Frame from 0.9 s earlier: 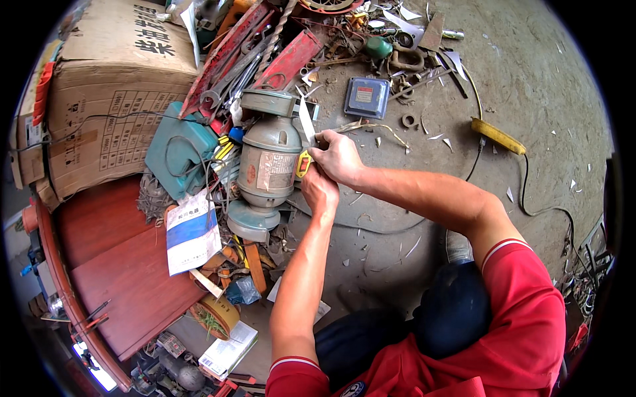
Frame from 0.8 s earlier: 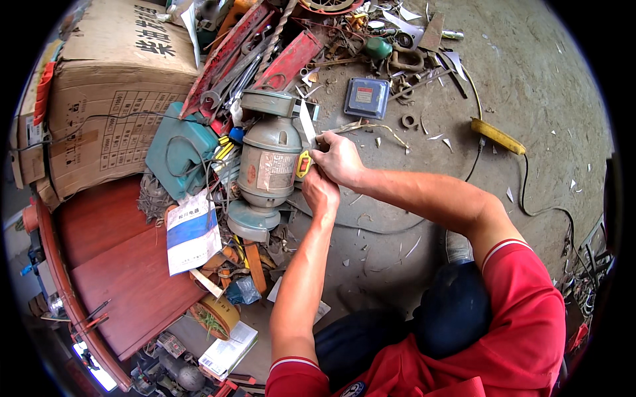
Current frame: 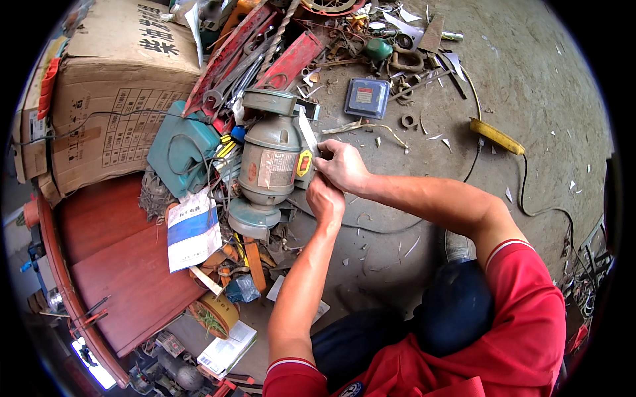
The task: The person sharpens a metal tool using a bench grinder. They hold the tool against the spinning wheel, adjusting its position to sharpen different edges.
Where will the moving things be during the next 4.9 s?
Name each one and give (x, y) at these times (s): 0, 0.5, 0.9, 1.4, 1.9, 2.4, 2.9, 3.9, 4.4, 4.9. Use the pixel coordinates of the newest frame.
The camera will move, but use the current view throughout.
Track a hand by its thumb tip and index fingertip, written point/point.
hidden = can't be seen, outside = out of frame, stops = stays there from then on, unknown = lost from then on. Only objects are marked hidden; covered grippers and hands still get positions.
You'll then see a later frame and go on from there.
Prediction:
pointed metal knife blade: (308, 133) (310, 132) (311, 130) (309, 123) (308, 114) (308, 109) (306, 104) (306, 112) (306, 124) (307, 129)
left hand: (331, 171)/(330, 172) (333, 170)/(332, 170) (333, 168)/(329, 164) (329, 159)/(329, 162) (322, 151)/(323, 157) (318, 144)/(319, 155) (320, 141)/(317, 149) (322, 151)/(319, 155) (325, 160)/(322, 160) (329, 166)/(326, 166)
right hand: (316, 161)/(320, 151) (316, 160)/(320, 148) (319, 157)/(322, 146) (316, 149)/(319, 140) (312, 140)/(317, 131) (309, 134)/(315, 126) (308, 129)/(314, 120) (308, 139)/(315, 129) (310, 151)/(314, 139) (315, 155)/(317, 143)

